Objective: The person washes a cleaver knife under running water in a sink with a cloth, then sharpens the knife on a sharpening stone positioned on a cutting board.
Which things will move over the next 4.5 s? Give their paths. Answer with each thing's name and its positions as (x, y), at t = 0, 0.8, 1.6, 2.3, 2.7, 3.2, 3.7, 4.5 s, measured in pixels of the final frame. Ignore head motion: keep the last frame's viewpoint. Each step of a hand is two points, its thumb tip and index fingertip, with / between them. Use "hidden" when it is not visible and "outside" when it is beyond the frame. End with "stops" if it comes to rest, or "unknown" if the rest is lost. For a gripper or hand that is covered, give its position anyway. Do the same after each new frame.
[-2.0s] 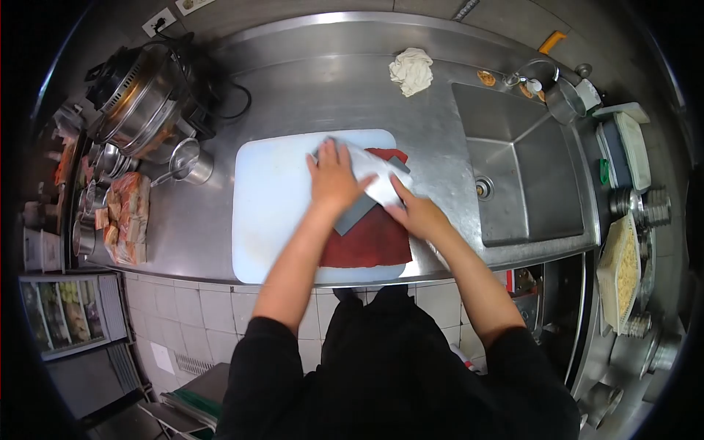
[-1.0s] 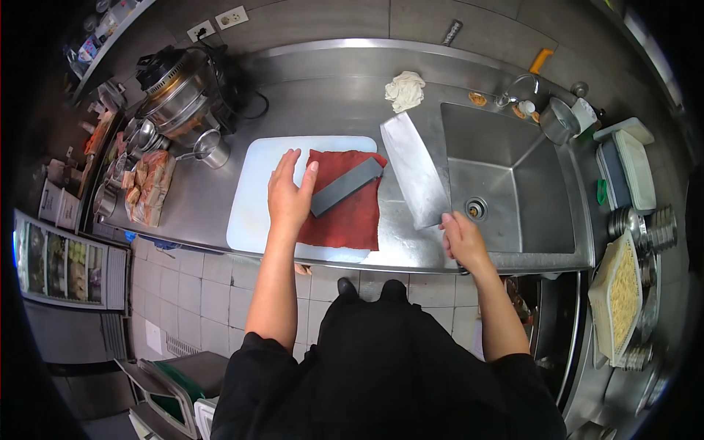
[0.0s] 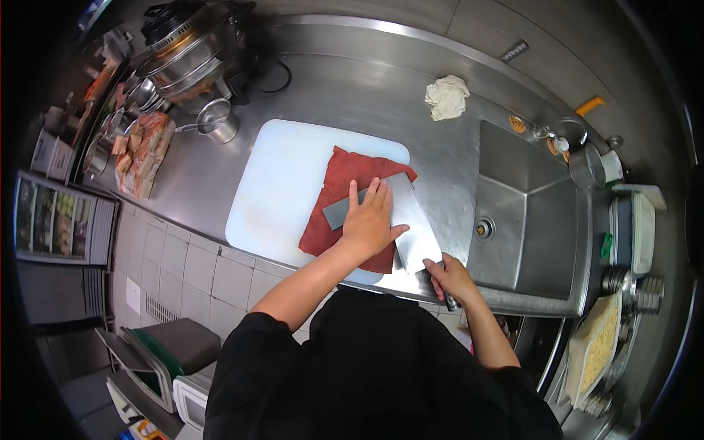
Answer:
steel cleaver knife: (411, 225) (407, 196) (410, 201) (404, 199) (405, 219) (405, 215) (404, 210) (402, 179)
left hand: (402, 223)/(387, 185) (397, 195)/(375, 160) (400, 202)/(381, 164) (395, 199)/(376, 162) (396, 218)/(376, 179) (394, 211)/(375, 172) (395, 213)/(375, 175) (393, 174)/(373, 140)
right hand: (425, 258)/(428, 265) (423, 223)/(427, 225) (425, 230)/(429, 227) (419, 228)/(424, 227) (421, 245)/(423, 241) (420, 248)/(424, 244) (420, 241)/(423, 238) (414, 204)/(420, 208)

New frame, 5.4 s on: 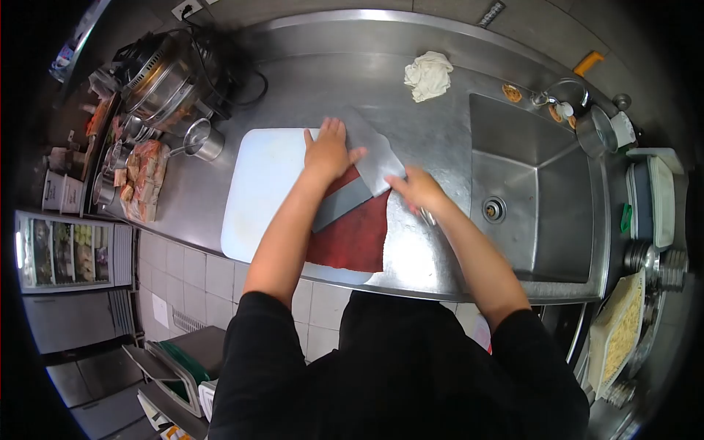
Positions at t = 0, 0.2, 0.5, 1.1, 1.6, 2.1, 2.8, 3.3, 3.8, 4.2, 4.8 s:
steel cleaver knife: (372, 155) (387, 208) (375, 164) (392, 204) (390, 191) (389, 185) (378, 156) (380, 170) (383, 176) (370, 146) (386, 184)
left hand: (364, 152)/(339, 122) (378, 211)/(353, 174) (365, 159)/(342, 128) (382, 208)/(358, 170) (380, 197)/(358, 159) (378, 186)/(354, 150) (368, 153)/(344, 121) (370, 165)/(346, 131) (372, 171)/(348, 138) (363, 142)/(339, 113) (376, 184)/(351, 149)
right hand: (387, 180)/(398, 187) (403, 241)/(409, 236) (391, 188)/(402, 194) (406, 235)/(418, 234) (407, 224)/(420, 220) (404, 215)/(417, 212) (392, 181)/(405, 187) (395, 195)/(407, 197) (396, 202)/(410, 204) (384, 167)/(401, 175) (402, 214)/(415, 215)

